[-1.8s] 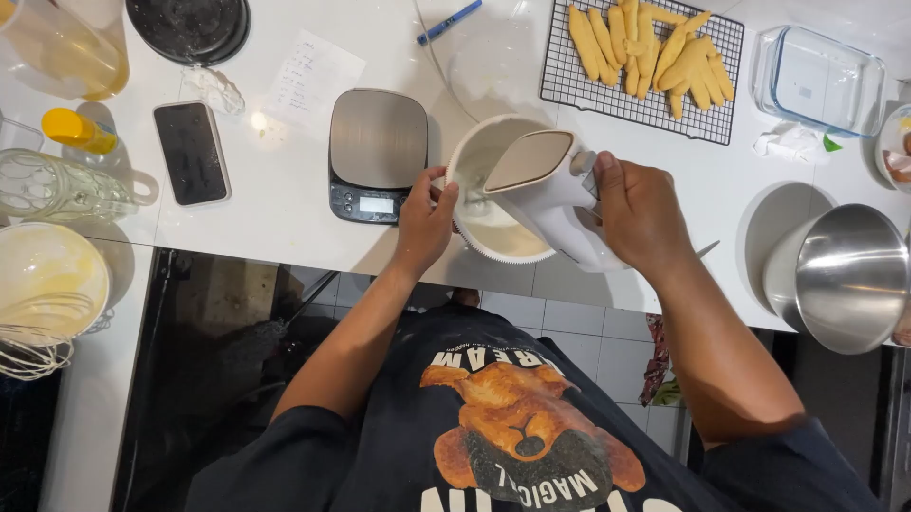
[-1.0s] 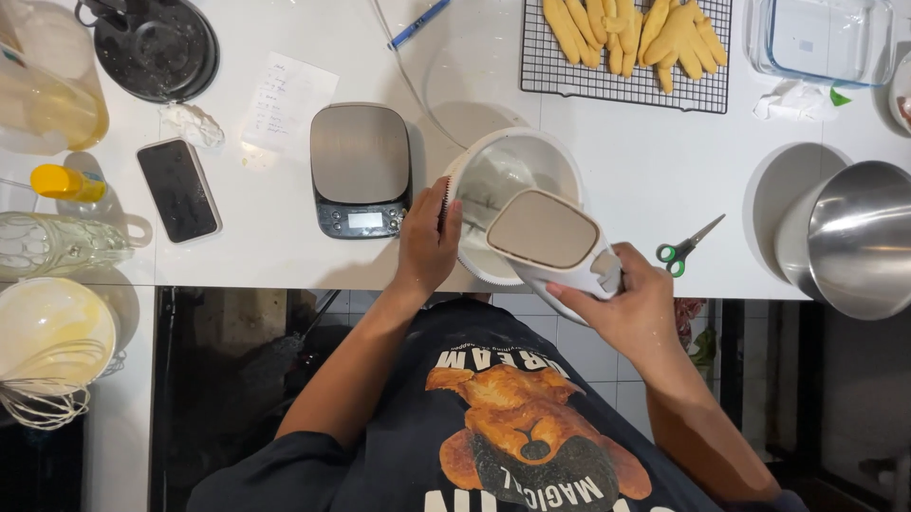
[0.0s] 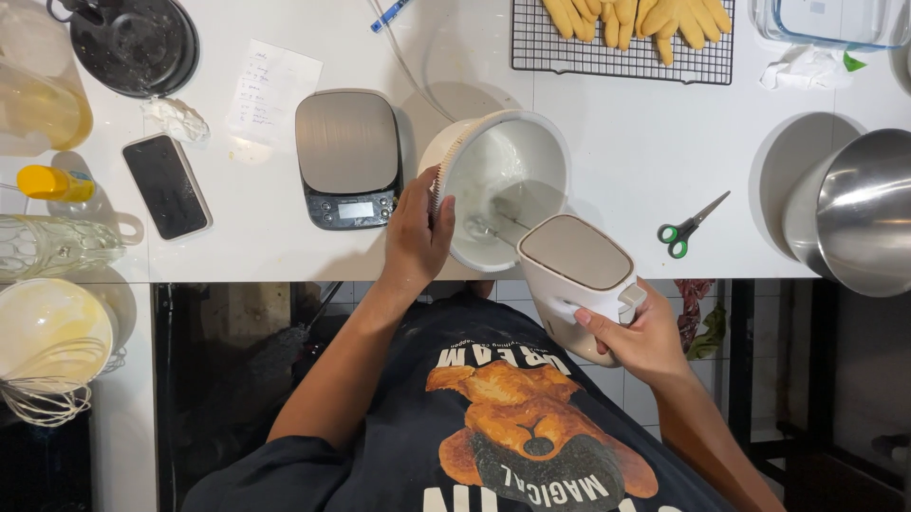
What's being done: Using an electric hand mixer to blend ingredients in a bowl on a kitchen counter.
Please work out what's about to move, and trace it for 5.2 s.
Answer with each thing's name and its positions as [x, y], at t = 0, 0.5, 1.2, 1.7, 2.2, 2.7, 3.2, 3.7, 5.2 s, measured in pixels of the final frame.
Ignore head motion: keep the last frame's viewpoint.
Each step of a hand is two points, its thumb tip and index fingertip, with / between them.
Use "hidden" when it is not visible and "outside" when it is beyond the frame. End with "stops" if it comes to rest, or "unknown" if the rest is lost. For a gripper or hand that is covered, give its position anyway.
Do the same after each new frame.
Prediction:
white electric hand mixer: [575, 274] [569, 273] [568, 276] [573, 272] [572, 270] [573, 269] [570, 269] [569, 264] [585, 252]
left hand: [447, 198]/[438, 168] [437, 195]/[427, 160] [439, 206]/[428, 167] [441, 209]/[429, 168] [441, 207]/[433, 165] [441, 208]/[431, 164] [443, 220]/[432, 163] [439, 212]/[429, 161] [442, 210]/[441, 163]
right hand: [578, 313]/[594, 317] [628, 300]/[591, 316] [624, 299]/[593, 326] [630, 291]/[600, 321] [629, 293]/[599, 320] [631, 292]/[597, 314] [627, 292]/[596, 316] [567, 308]/[591, 287] [580, 281]/[614, 273]

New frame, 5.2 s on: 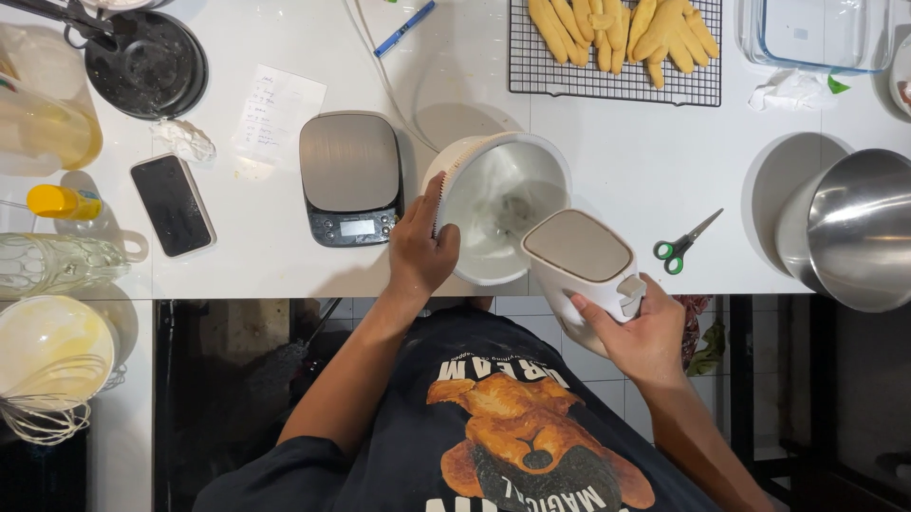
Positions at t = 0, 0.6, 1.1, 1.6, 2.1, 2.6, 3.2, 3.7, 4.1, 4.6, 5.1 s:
white electric hand mixer: [581, 269] [570, 265] [571, 278] [567, 283] [582, 260] [568, 276] [568, 272] [572, 269] [566, 252] [557, 221] [504, 201]
white plastic mixing bowl: [498, 208] [496, 205] [494, 206] [495, 206] [499, 207] [494, 204] [494, 203] [492, 203] [489, 206] [476, 214] [476, 214]
left hand: [441, 227]/[440, 182] [444, 226]/[443, 180] [439, 226]/[437, 181] [439, 227]/[438, 179] [438, 226]/[439, 181] [435, 226]/[435, 180] [436, 224]/[434, 181] [430, 224]/[425, 181] [430, 229]/[423, 184] [424, 229]/[413, 189] [416, 214]/[414, 190]
right hand: [576, 297]/[610, 289] [565, 292]/[595, 281] [570, 304]/[598, 297] [566, 310]/[592, 303] [578, 287]/[613, 279] [566, 308]/[593, 297] [566, 305]/[589, 292] [565, 296]/[592, 285] [566, 275]/[609, 267] [549, 234]/[599, 230] [489, 208]/[539, 200]

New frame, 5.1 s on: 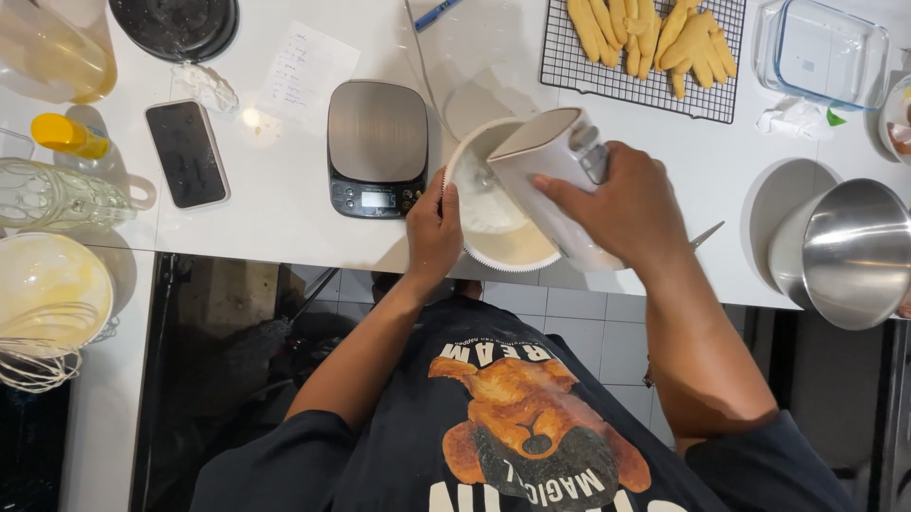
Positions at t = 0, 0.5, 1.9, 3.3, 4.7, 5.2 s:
white electric hand mixer: [555, 179] [580, 258] [594, 287] [571, 292] [585, 286] [585, 285]
white plastic mixing bowl: [510, 195] [522, 201] [529, 196] stops
left hand: [451, 188]/[449, 164] [477, 198]/[469, 170] [478, 204]/[485, 167] stops
right hand: [543, 183]/[587, 182] [575, 299]/[605, 275] [589, 314]/[601, 305] [586, 326]/[591, 322] [594, 324]/[597, 320] [595, 324]/[597, 318]

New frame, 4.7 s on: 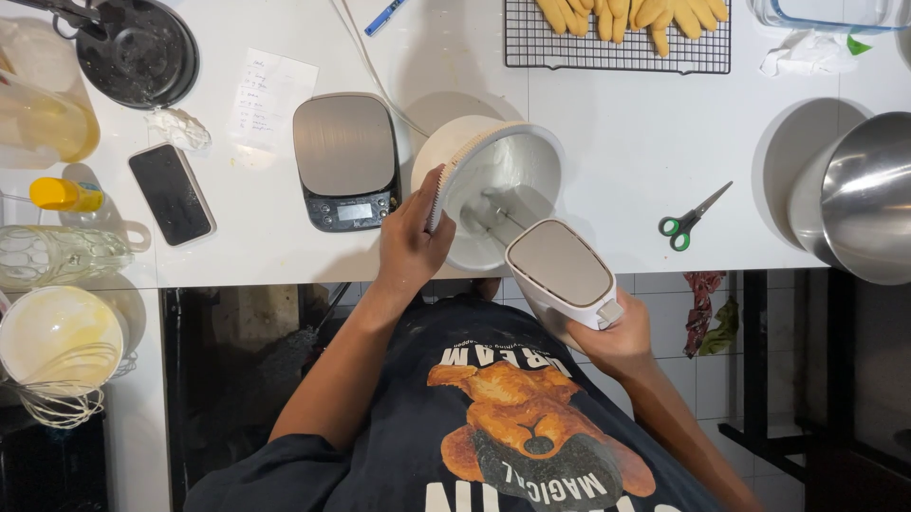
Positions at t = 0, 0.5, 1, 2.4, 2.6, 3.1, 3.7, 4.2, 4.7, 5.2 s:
white electric hand mixer: [562, 276] [563, 275] [562, 274] [563, 271] [565, 270] [578, 253] [559, 272] [552, 267] [564, 269] [559, 271]
right hand: [576, 315]/[578, 311] [577, 314]/[577, 309] [581, 315]/[581, 310] [577, 309]/[576, 303] [584, 311]/[585, 308] [593, 295]/[599, 291] [578, 309]/[579, 303] [572, 309]/[576, 299] [582, 311]/[586, 301] [582, 312]/[583, 315]

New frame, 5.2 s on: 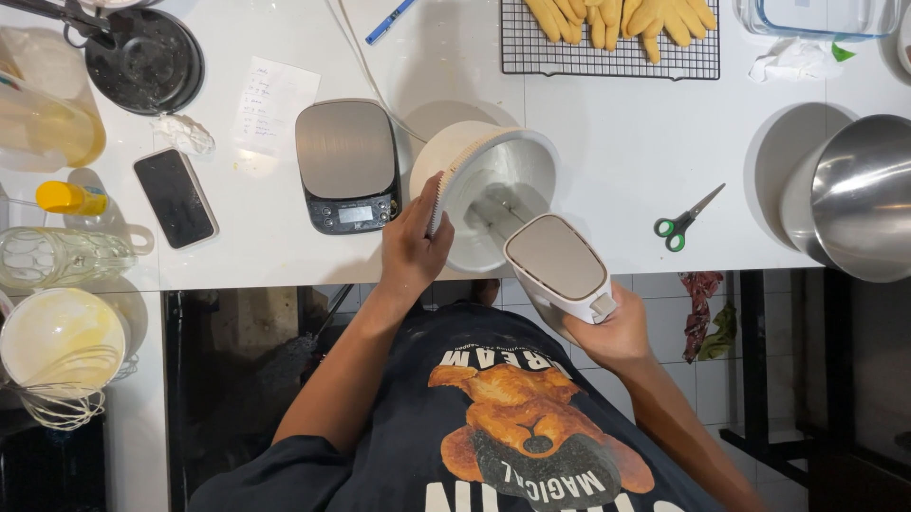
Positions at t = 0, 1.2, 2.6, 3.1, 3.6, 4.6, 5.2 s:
white electric hand mixer: [557, 270] [553, 268] [549, 266] [546, 267] [550, 265] [532, 272] [556, 246]
right hand: [580, 310]/[581, 313] [574, 304]/[576, 306] [570, 300]/[574, 300] [565, 300]/[570, 301] [567, 293]/[570, 293] [548, 309]/[557, 305] [561, 275]/[569, 266]

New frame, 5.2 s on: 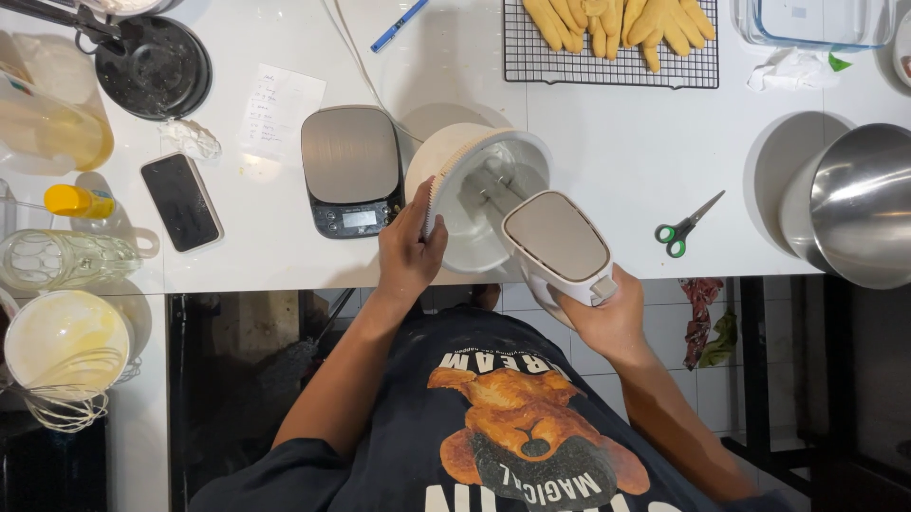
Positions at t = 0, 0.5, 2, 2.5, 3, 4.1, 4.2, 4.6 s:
white electric hand mixer: [558, 250] [560, 258] [553, 260] [543, 268] [552, 258] stops
right hand: [563, 279]/[570, 270] [573, 290]/[577, 280] [567, 291]/[570, 280] [560, 300]/[563, 293] [564, 293]/[568, 283] [566, 298]/[569, 295] [566, 286]/[568, 282] [565, 287]/[567, 276]

